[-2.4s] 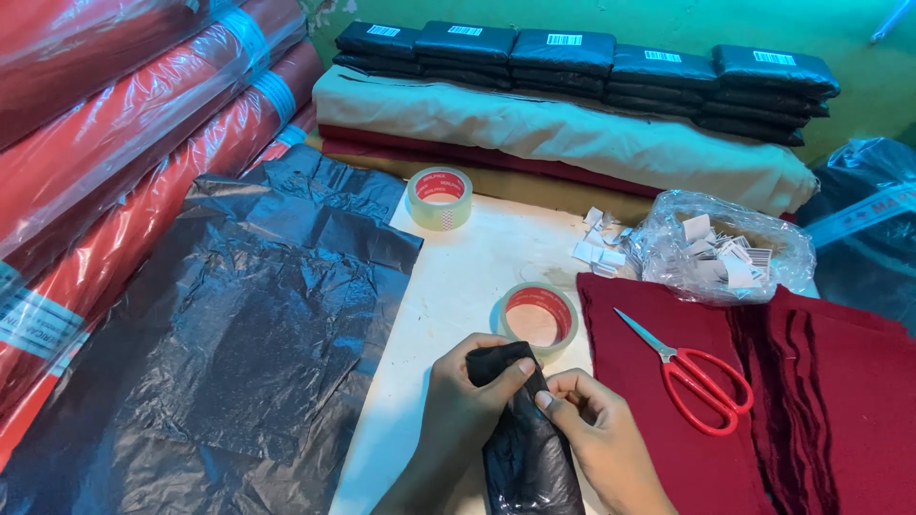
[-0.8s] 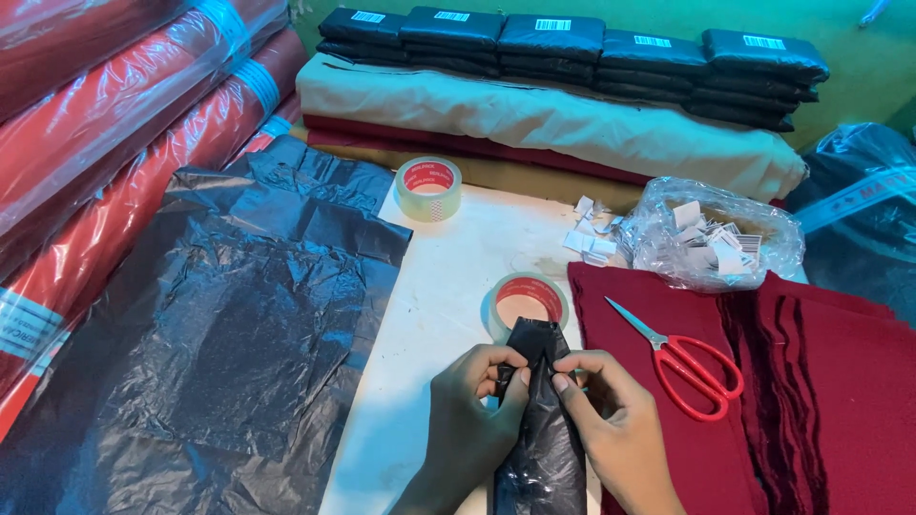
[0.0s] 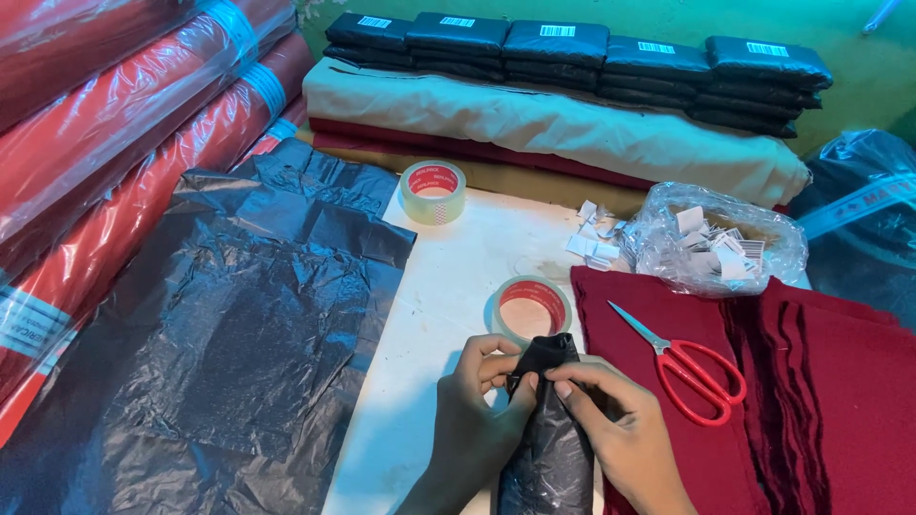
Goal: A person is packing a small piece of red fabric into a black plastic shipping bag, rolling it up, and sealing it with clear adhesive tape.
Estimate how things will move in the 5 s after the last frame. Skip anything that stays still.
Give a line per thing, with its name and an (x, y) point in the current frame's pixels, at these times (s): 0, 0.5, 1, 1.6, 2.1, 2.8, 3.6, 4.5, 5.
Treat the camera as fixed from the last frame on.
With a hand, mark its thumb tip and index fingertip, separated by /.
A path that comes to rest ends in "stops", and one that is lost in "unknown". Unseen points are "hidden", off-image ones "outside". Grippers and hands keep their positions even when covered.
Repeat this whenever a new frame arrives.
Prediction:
left hand: (535, 381)/(518, 351) (532, 384)/(520, 369) (535, 385)/(525, 364) (537, 385)/(524, 368) (537, 374)/(528, 361) (542, 380)/(541, 368) (522, 373)/(528, 374) (544, 397)/(547, 374) (546, 390)/(540, 379)
right hand: (560, 386)/(547, 381) (570, 382)/(555, 372) (596, 385)/(566, 367) (590, 391)/(572, 385) (586, 390)/(565, 385) (586, 389)/(558, 378) (581, 392)/(549, 370) (572, 392)/(549, 382) (561, 378)/(562, 382)

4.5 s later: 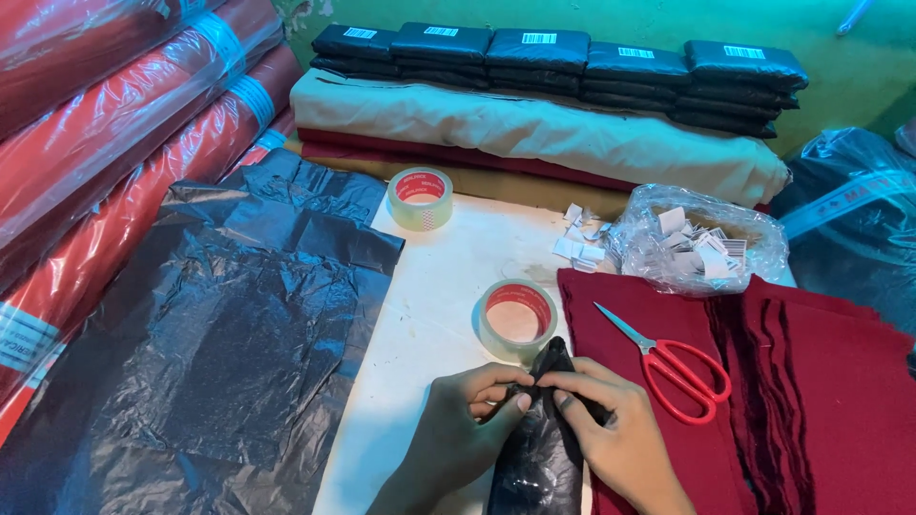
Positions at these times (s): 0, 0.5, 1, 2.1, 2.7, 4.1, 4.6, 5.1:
left hand: (530, 399)/(534, 376) (532, 392)/(527, 381) (522, 382)/(518, 373) (528, 380)/(526, 375) (529, 377)/(515, 383) (525, 377)/(521, 366) (522, 377)/(516, 364) (514, 371)/(511, 357)
right hand: (558, 393)/(536, 384) (548, 380)/(548, 384) (548, 379)/(563, 368) (553, 361)/(572, 351) (543, 365)/(568, 356) (571, 368)/(561, 341) (566, 380)/(552, 361) (563, 383)/(554, 361)

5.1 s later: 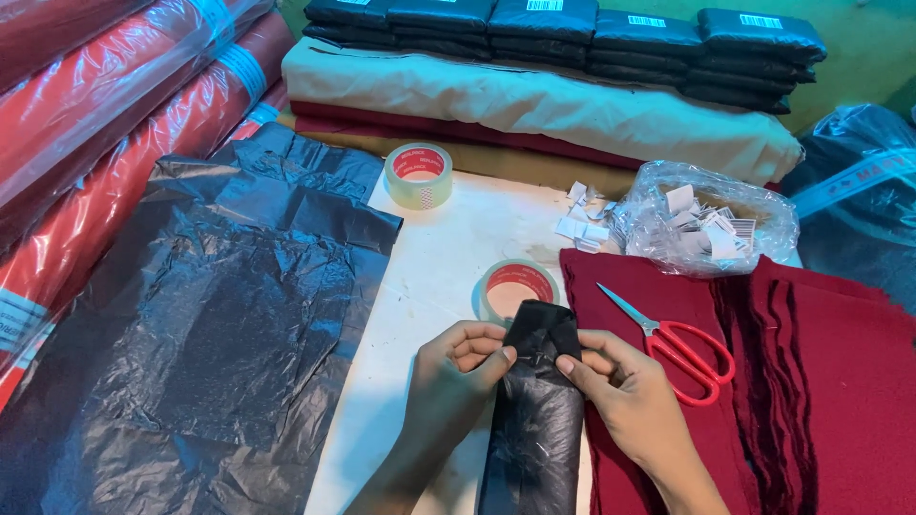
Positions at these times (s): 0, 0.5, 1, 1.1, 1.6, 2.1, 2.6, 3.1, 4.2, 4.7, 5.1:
left hand: (512, 352)/(510, 338) (510, 350)/(505, 342) (511, 352)/(507, 347) (516, 353)/(508, 345) (508, 355)/(506, 347) (509, 355)/(503, 354) (508, 354)/(516, 356) (512, 360)/(527, 351) (514, 359)/(528, 346) (517, 360)/(517, 350) (510, 359)/(526, 345)
right hand: (562, 364)/(554, 342) (561, 362)/(552, 346) (560, 363)/(551, 351) (561, 362)/(551, 350) (561, 363)/(549, 351) (562, 359)/(579, 360) (561, 361)/(562, 356) (581, 358)/(566, 346) (559, 361)/(567, 349) (564, 346)/(558, 340) (556, 352)/(554, 338)

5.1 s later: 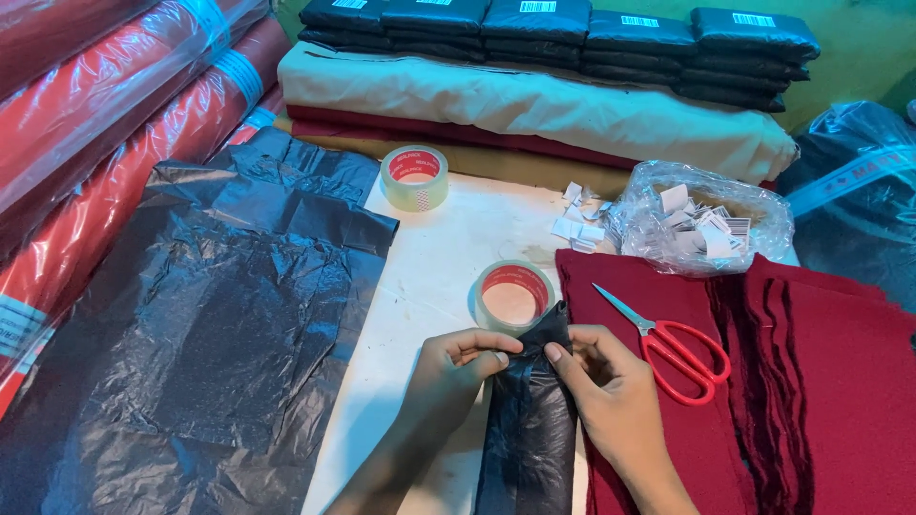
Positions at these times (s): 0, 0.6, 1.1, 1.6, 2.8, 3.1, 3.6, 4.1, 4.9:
black plastic-wrapped package: (531, 428) (534, 429) (533, 439) (523, 439) (517, 445) (517, 449) (517, 451) (514, 455) (509, 455)
clear tape roll with red core: (514, 298) (514, 298) (514, 298) (514, 298) (514, 298) (514, 298) (514, 298) (513, 306) (507, 358)
left hand: (506, 359)/(522, 345) (516, 358)/(518, 344) (522, 378)/(526, 358) (510, 368)/(515, 349) (506, 452)/(517, 412) (509, 456)/(513, 410) (495, 459)/(511, 434) (489, 464)/(493, 457) (484, 466)/(489, 448)
right hand: (552, 351)/(549, 337) (550, 354)/(572, 312) (553, 370)/(545, 354) (541, 404)/(517, 366) (559, 394)/(545, 372) (540, 397)/(527, 369) (566, 383)/(538, 385) (532, 346)/(523, 327) (533, 403)/(524, 395)

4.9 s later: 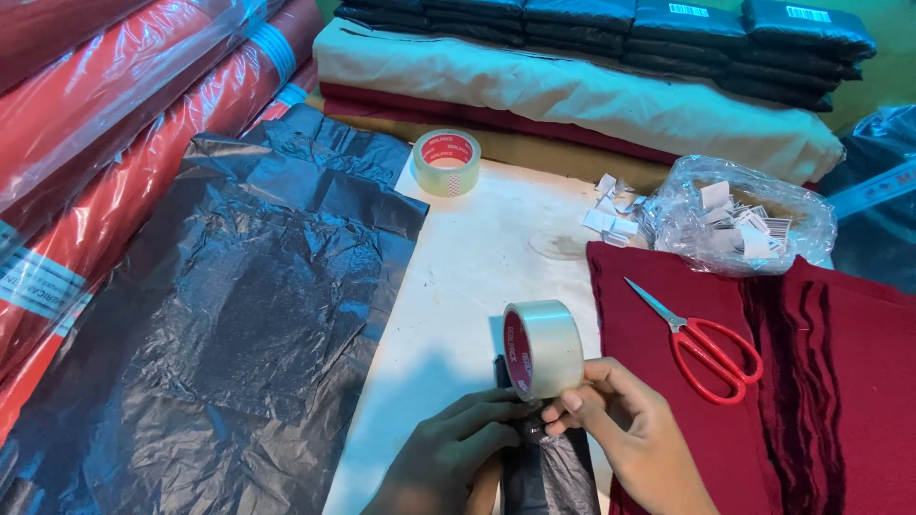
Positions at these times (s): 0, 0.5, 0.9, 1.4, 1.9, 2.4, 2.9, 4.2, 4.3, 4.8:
black plastic-wrapped package: (547, 445) (554, 449) (555, 453) (557, 451) (557, 451) (560, 454) (563, 455) (570, 458) (569, 459) (579, 479)
left hand: (523, 454)/(525, 437) (551, 397)/(549, 342) (564, 398)/(562, 380) (572, 391)/(573, 364) (568, 393)/(575, 367) (580, 395)/(569, 391) (577, 386)/(579, 367) (567, 387)/(591, 347) (569, 390)/(592, 354) (580, 375)/(579, 388)
right hand: (568, 395)/(557, 386) (568, 404)/(556, 398) (569, 408)/(556, 392) (570, 408)/(555, 391) (569, 409)/(556, 391) (570, 409)/(558, 391) (569, 411)/(559, 390) (571, 408)/(558, 393) (570, 409)/(558, 393) (569, 410)/(569, 411)

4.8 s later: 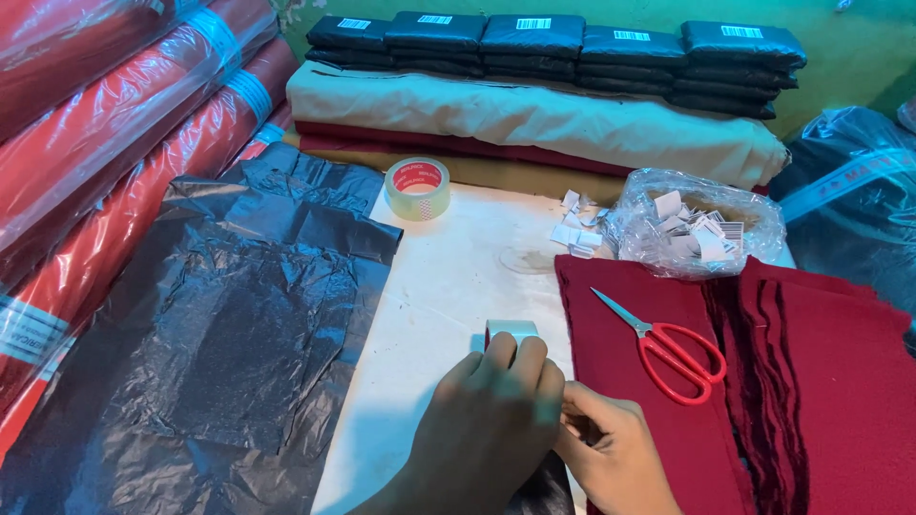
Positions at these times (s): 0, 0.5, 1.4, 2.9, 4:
black plastic-wrapped package: (544, 484) (532, 468) (513, 439) stops
clear tape roll with red core: (515, 363) (518, 355) (517, 337) (518, 318) (506, 308)
left hand: (536, 381)/(536, 394) (563, 353)/(541, 369) (513, 347)/(532, 311) (528, 301)/(525, 280) (502, 282)/(505, 268)
right hand: (535, 418)/(535, 418) (546, 405)/(532, 394) (537, 370)/(533, 360) (529, 311)/(523, 325) (537, 284)/(533, 281)

